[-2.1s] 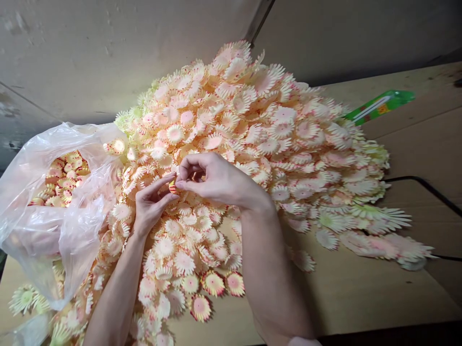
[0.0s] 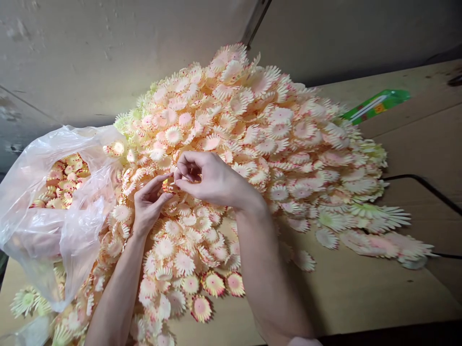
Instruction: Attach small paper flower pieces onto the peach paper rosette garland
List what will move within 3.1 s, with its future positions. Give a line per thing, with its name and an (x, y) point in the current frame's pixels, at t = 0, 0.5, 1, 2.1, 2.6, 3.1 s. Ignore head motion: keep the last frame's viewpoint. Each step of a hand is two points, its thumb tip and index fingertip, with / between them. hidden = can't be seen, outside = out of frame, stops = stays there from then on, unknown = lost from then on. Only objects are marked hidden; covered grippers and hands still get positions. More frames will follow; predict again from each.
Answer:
small stack of red-edged paper flower pieces: (168, 186) (167, 185) (167, 187) (170, 186) (174, 195) (172, 194)
left hand: (172, 196)/(166, 177) (173, 196)/(165, 176) (174, 199)/(166, 178) (177, 197)/(167, 191) (187, 207)/(177, 197) (185, 208)/(175, 198)
right hand: (180, 183)/(185, 180) (178, 184)/(180, 182) (174, 183)/(177, 180) (181, 182)/(181, 179) (179, 193)/(180, 191) unknown

